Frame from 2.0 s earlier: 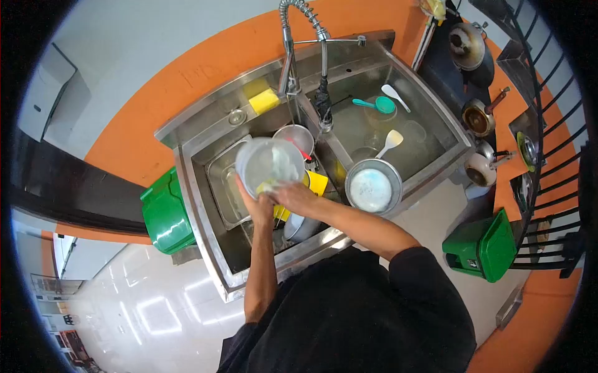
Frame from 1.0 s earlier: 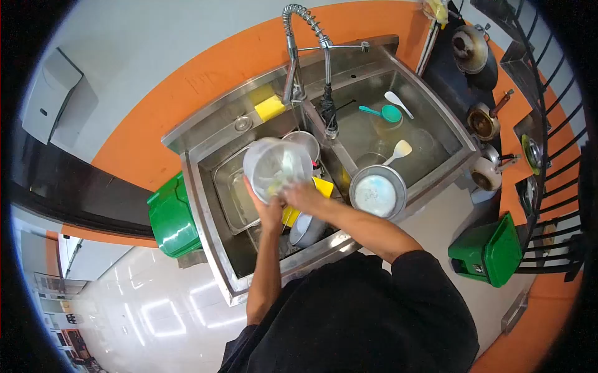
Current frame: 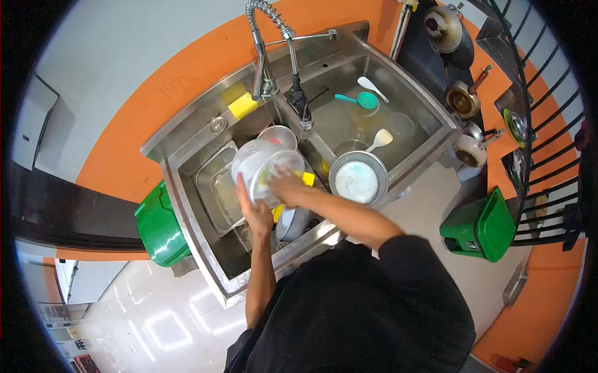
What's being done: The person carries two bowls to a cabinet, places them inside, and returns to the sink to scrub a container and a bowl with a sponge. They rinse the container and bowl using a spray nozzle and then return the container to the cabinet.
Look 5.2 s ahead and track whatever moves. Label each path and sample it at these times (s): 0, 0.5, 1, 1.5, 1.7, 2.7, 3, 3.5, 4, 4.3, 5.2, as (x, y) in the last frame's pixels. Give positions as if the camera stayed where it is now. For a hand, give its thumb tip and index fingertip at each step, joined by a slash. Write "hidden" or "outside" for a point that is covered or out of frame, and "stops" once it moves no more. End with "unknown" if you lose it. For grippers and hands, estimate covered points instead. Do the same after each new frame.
deep translucent plastic tub: (267, 172) (256, 171) (266, 179) (274, 176) (269, 176) (269, 168) (266, 170) (257, 170) (249, 197) (251, 201) (237, 182)
soapy yellow sponge: (270, 175) (264, 176) (255, 197) (259, 187) (268, 176) (259, 155) (258, 188) (284, 181) (256, 170) (244, 180) (246, 184)
left hand: (257, 202)/(241, 172) (244, 194)/(234, 160) (251, 203)/(236, 180) (261, 203)/(241, 176) (259, 203)/(238, 174) (257, 197)/(238, 167) (256, 201)/(236, 173) (234, 198)/(234, 190) (220, 206)/(228, 201) (217, 205)/(226, 210) (217, 198)/(216, 187)
right hand: (273, 198)/(267, 188) (275, 186)/(270, 181) (269, 208)/(265, 207) (255, 187)/(253, 185) (266, 169)/(265, 169) (265, 162)/(266, 157) (265, 196)/(266, 188) (275, 183)/(281, 176) (259, 181)/(253, 163) (253, 185)/(242, 172) (253, 181)/(248, 163)

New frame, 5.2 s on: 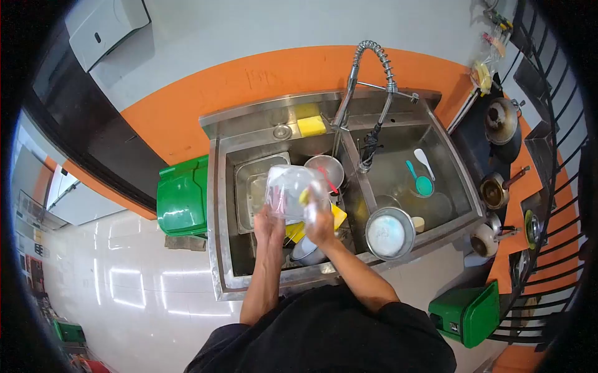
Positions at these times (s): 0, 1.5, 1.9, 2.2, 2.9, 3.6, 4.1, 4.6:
deep translucent plastic tub: (292, 193) (289, 232) (300, 232) (288, 210) (276, 208) (213, 139) stops
soapy yellow sponge: (306, 199) (286, 185) (298, 189) (331, 206) (316, 191) (364, 214) (386, 233) (386, 233)
left hand: (268, 199)/(271, 189) (254, 208)/(259, 219) (261, 213)/(272, 212) (254, 216)/(263, 206) (250, 213)/(258, 215) (224, 150)/(226, 146) (225, 148)/(221, 140) (241, 158)/(229, 147)
right hand: (314, 199)/(317, 182) (289, 188)/(292, 193) (299, 188)/(288, 195) (311, 197)/(309, 190) (302, 185)/(290, 180) (364, 203)/(368, 196) (431, 206)/(434, 207) (428, 209)/(427, 212)

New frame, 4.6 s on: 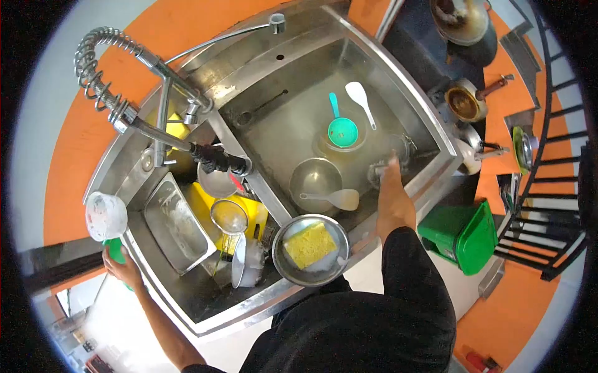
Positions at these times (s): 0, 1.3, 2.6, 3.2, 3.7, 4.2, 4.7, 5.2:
shallow clear plastic container: (392, 151) (242, 216) (237, 218) (232, 215) (225, 213) (221, 210) (232, 210) (232, 212)
soapy yellow sponge: (310, 245) (304, 246) (193, 248) (205, 278) (195, 272) (187, 270) (192, 270) (182, 234)
left hand: (120, 244)/(105, 243) (186, 279)/(185, 266) (176, 290)/(177, 273) (171, 290)/(179, 273) (164, 291)/(172, 273) (167, 293)/(164, 280) (175, 283)/(178, 272) (171, 291)/(173, 277)
right hand: (377, 152)/(378, 153) (306, 272)/(289, 258) (200, 277)/(192, 270) (212, 297)/(210, 291) (196, 292)/(189, 281) (191, 301)/(190, 294) (193, 293)/(185, 285) (189, 272)/(179, 264)

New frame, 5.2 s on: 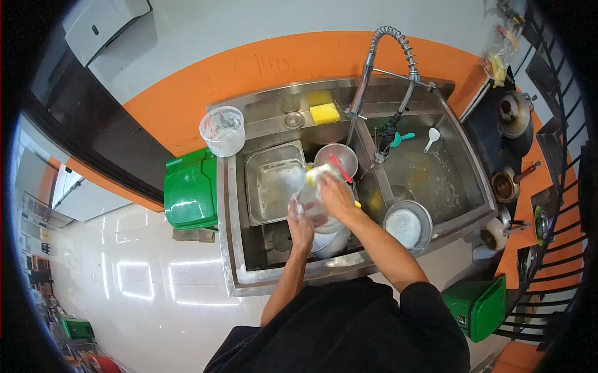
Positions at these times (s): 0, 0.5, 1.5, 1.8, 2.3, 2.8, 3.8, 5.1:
shallow clear plastic container: (320, 203) (315, 196) (309, 229) (308, 211) (316, 209) (310, 221) (326, 194) (328, 187)
soapy yellow sponge: (317, 174) (325, 175) (325, 200) (332, 188) (314, 175) (301, 201) (305, 198) (324, 190)
left hand: (296, 201)/(300, 194) (298, 202)/(297, 191) (281, 213)/(290, 207) (294, 210)/(297, 194) (315, 215)/(307, 198) (321, 227)/(319, 216) (313, 202)/(310, 190) (336, 216)/(337, 199)
right hand: (319, 197)/(314, 187) (321, 187)/(323, 183) (340, 212)/(333, 200) (335, 198)/(330, 182) (308, 194)/(304, 184) (304, 193)/(309, 192) (318, 189)/(318, 176) (332, 175)/(322, 177)

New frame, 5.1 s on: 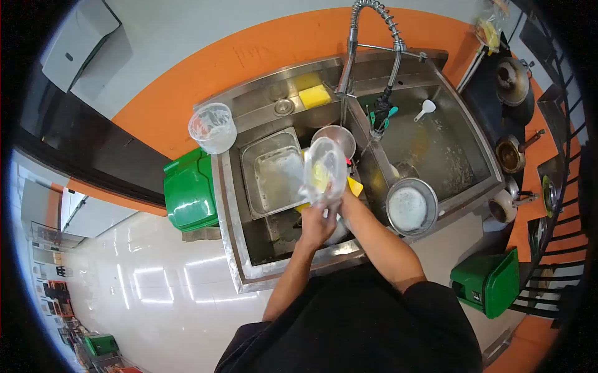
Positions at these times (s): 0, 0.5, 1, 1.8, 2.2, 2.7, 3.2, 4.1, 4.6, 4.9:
shallow clear plastic container: (324, 172) (234, 109) (215, 123) (210, 123) stops
yellow-stained plastic tub: (419, 140) (419, 140) (419, 140) (416, 143) (424, 133) (439, 154) (448, 137) (317, 173) (306, 151) (325, 149)
soapy yellow sponge: (321, 175) (400, 188) (408, 221) stops
left hand: (332, 203)/(331, 185) (240, 136)/(239, 133) (217, 125)/(217, 112) (305, 218)/(303, 214) (319, 213)/(317, 210) (301, 219)/(299, 216) (307, 213)/(307, 207) (314, 199)/(315, 196) (317, 186)/(320, 183) (344, 206)/(336, 195)
right hand: (327, 160)/(317, 162) (397, 185)/(401, 180) (425, 189)/(426, 184) (414, 147)/(416, 149) (432, 145)/(436, 142) (452, 147)/(451, 139) (470, 140)/(463, 118) (318, 158)/(303, 146) (312, 160)/(290, 156) (341, 167)/(314, 166)

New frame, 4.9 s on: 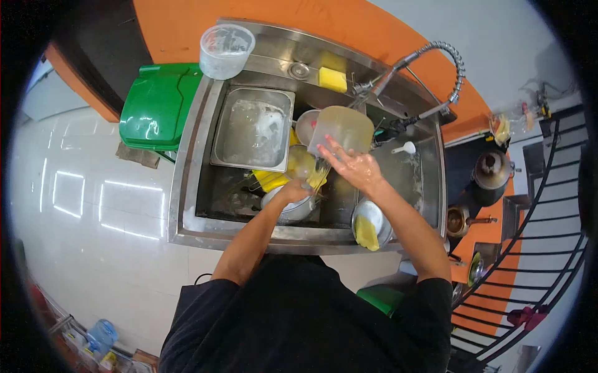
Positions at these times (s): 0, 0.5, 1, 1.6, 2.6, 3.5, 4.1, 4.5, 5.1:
yellow-stained plastic tub: (341, 134) (331, 162) (303, 159) (312, 164) (343, 146) (327, 139) (329, 134) (337, 128) (341, 122)
soapy yellow sponge: (366, 233) (366, 233) (372, 211) (366, 194) (314, 154) (309, 139) (320, 137) (312, 132) (332, 122)
left hand: (313, 193)/(307, 178) (321, 174)/(312, 156) (286, 180)/(274, 158) (289, 168)/(280, 160) (309, 160)/(323, 128) (303, 148)/(314, 114) (299, 153)/(304, 112) (303, 133)/(327, 98) (308, 129)/(333, 94)
right hand: (345, 159)/(322, 144) (372, 199)/(381, 179) (366, 216)/(380, 202) (369, 197)/(375, 191) (310, 177)/(317, 150) (302, 176)/(301, 148) (307, 162)/(302, 149) (304, 156)/(300, 145) (313, 150)/(311, 134)

